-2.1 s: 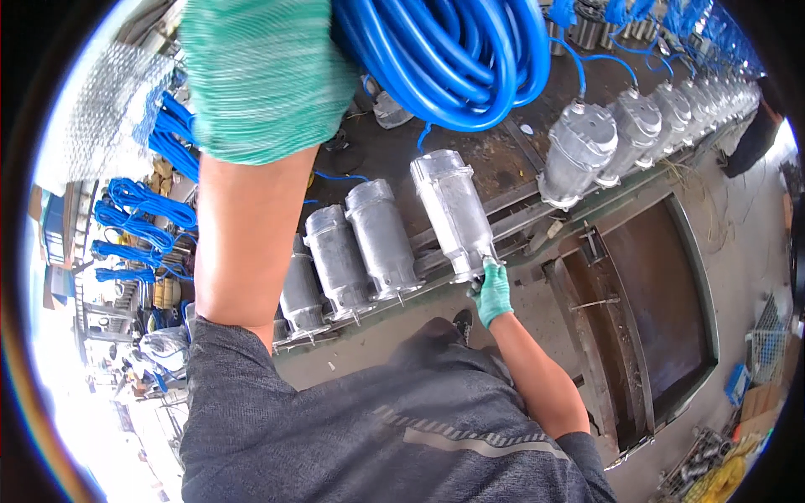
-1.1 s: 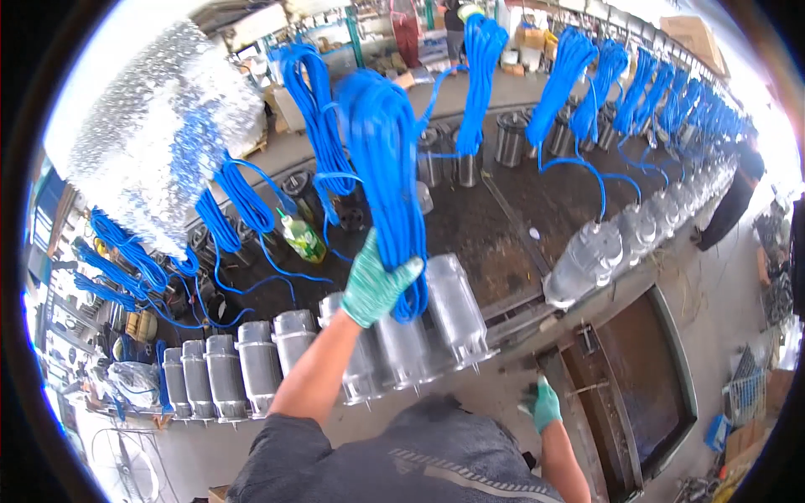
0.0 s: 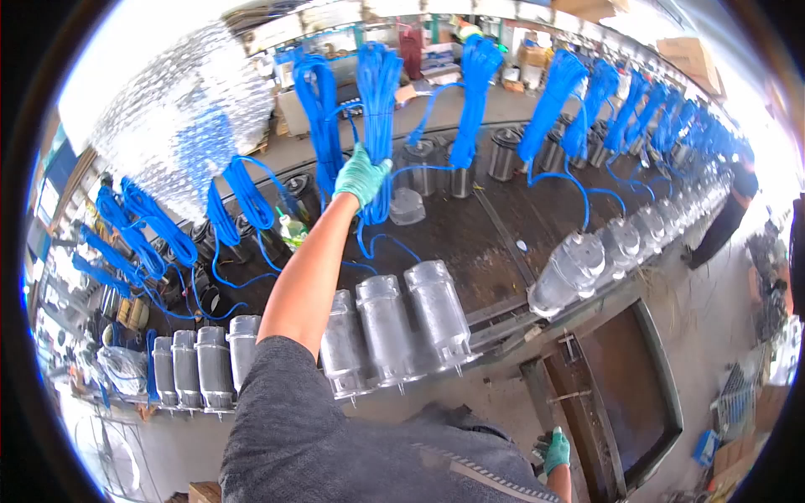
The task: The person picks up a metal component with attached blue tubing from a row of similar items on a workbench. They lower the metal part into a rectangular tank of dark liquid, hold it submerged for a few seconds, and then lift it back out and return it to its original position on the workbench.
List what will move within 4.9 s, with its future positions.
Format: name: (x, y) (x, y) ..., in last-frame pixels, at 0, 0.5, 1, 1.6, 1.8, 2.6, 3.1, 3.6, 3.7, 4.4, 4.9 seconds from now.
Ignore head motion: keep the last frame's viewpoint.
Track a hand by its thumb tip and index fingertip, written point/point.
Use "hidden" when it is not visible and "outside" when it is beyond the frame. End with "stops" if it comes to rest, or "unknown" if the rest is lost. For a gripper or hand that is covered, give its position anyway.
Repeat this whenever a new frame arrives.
coiled blue cable: (377, 126) (359, 119) (350, 125) stops
silver metal pump housing: (567, 273) (567, 273) (567, 273) (578, 281) (611, 306) (579, 412) (572, 429) (573, 424) (574, 426) (570, 428) (580, 415)
coiled blue cable: (551, 104) (551, 104) (551, 104) (551, 104) (551, 104) (551, 104) (551, 104) (538, 115) (544, 113) (512, 254) (506, 251)
left hand: (373, 164)/(347, 147) (382, 156)/(348, 141) (553, 222)/(545, 219) (589, 233)/(575, 261) (623, 242)/(604, 276) (608, 351)/(597, 367) (542, 210)/(532, 210) (546, 146)/(540, 142) (556, 142)/(550, 136) (526, 263)/(519, 244) (586, 363)/(578, 358)
right hand: (553, 425)/(543, 430) (519, 494)/(521, 493) (526, 502)/outside (554, 472)/(546, 474) (580, 414)/(570, 414) (601, 449)/(596, 448) (603, 448)/(589, 452) stops

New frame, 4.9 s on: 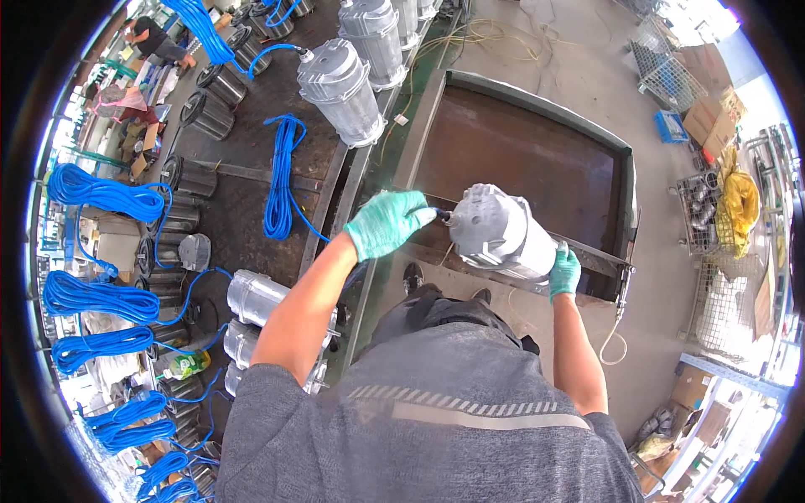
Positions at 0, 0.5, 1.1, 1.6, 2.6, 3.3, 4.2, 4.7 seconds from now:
silver metal pump housing: (503, 235) (497, 248) (497, 251) (495, 247) (494, 249) (493, 250) (493, 249) (499, 252)
left hand: (430, 217)/(418, 216) (420, 221)/(413, 226) (442, 268)/(432, 271) (438, 267)/(429, 266) (428, 232)/(428, 226) (448, 244)/(436, 219) (447, 244)/(441, 211) (452, 245)/(444, 213)
right hand: (564, 244)/(556, 255) (565, 255)/(564, 271) (563, 257)/(562, 269) (566, 249)/(567, 262) (565, 249)/(567, 260) (599, 293)/(599, 299) (614, 296)/(616, 297) (576, 286)/(580, 277)

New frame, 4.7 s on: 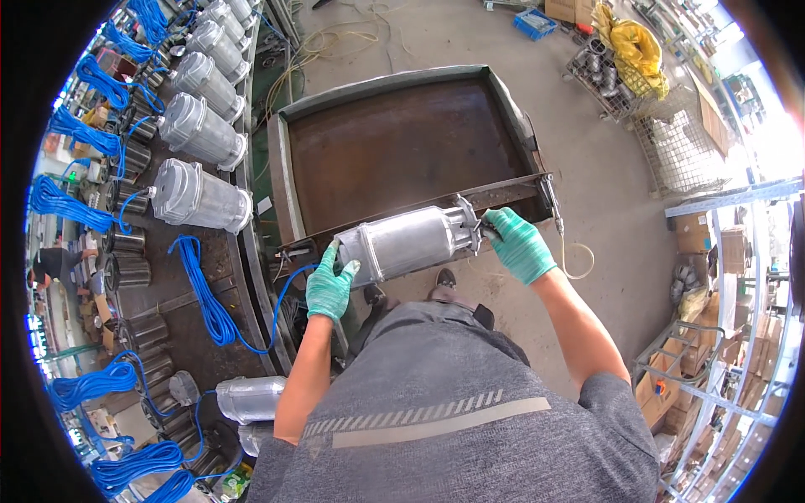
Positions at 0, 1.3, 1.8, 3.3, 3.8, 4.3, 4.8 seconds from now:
right hand: (488, 232)/(487, 220) (471, 224)/(488, 228) (479, 227)/(469, 202) (462, 223)/(470, 211) (478, 231)/(475, 226) (479, 232)/(459, 216) (459, 230)/(475, 218)

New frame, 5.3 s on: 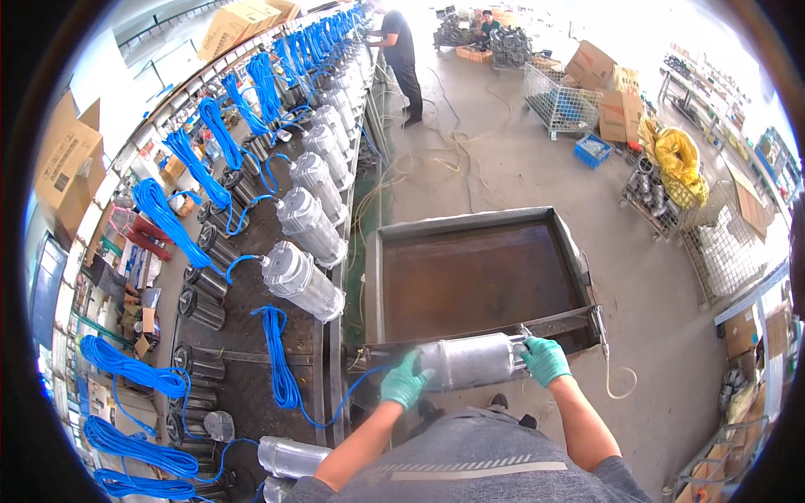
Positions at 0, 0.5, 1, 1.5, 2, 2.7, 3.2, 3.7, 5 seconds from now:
metal air gun with hose: (601, 332) (601, 332) (601, 332) (601, 323) (572, 333) (535, 347) (538, 342) (538, 341) (599, 322)
right hand: (516, 348)/(525, 350) (516, 348)/(519, 346) (545, 333)/(552, 320) (593, 338)/(603, 337) (565, 339)/(565, 319) (531, 351)/(537, 345) (538, 345)/(543, 346) (535, 351)/(537, 337) (573, 317)/(568, 324)

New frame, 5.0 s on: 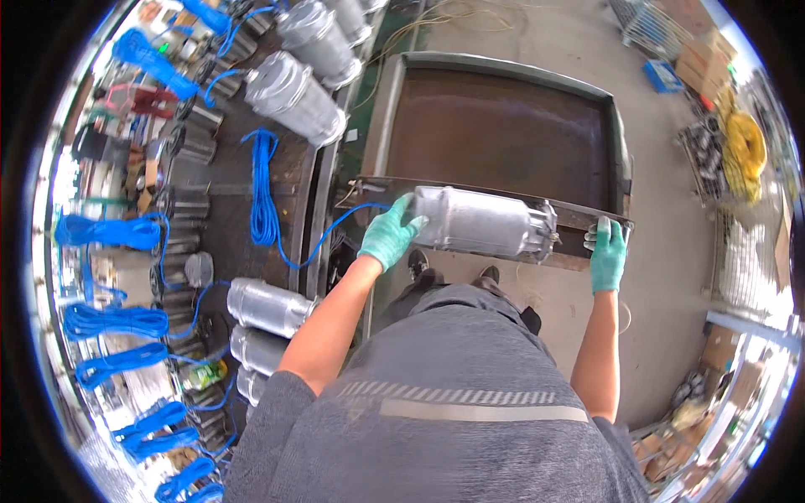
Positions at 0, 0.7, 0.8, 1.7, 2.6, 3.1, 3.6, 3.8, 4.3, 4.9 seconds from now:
silver metal pump housing: (481, 224) (482, 224) (482, 224) (483, 221) (489, 224) (486, 222) (480, 224) (478, 224) (464, 220) (463, 222)
slim metal socket tool: hidden (366, 196) (369, 198) (400, 216) (407, 215) (405, 217) (404, 219) (401, 217) (390, 214) (391, 216)
left hand: (420, 218)/(407, 196) (364, 185)/(364, 188) (367, 190)/(364, 192) (395, 207)/(395, 219) (404, 223)/(405, 205) (406, 218)/(412, 207) (405, 222)/(410, 214) (395, 227)/(399, 205) (390, 211)/(383, 216) (389, 224)/(389, 217)
right hand: (602, 219)/(594, 224) (543, 209)/(545, 210) (544, 209)/(546, 210) (546, 206)/(548, 210) (546, 207)/(546, 213) (548, 208)/(547, 212) (540, 210)/(541, 216) (536, 211)/(538, 214) (526, 212)/(530, 213) (527, 211)/(531, 216)

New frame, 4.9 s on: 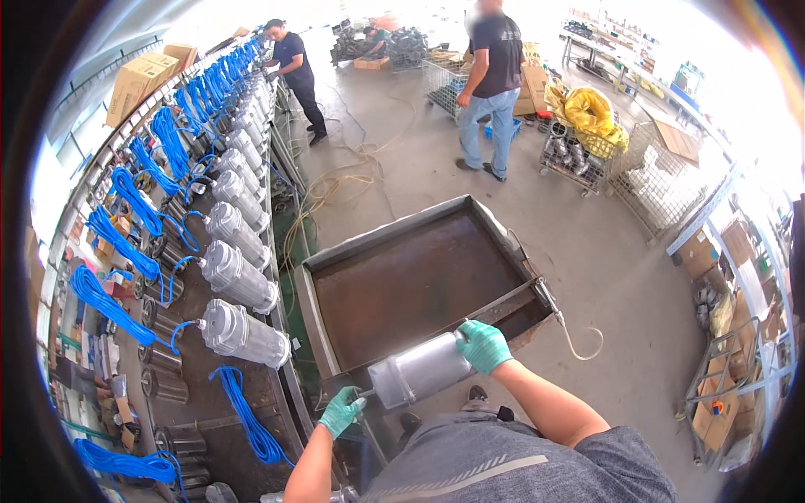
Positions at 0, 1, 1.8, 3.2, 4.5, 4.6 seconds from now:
silver metal pump housing: (420, 370) (427, 369) (414, 371) (434, 372) stops
metal air gun with hose: (548, 299) (548, 299) (539, 298) (349, 418) stops
left hand: (365, 401)/(362, 397) (367, 395)/(366, 385) (338, 445)/(328, 438) (335, 393)/(345, 401) (344, 394)/(350, 402) (344, 394)/(350, 401)
right hand: (458, 334)/(464, 334) (462, 333)/(469, 335) (543, 313)/(547, 318) (475, 343)/(473, 338) stops

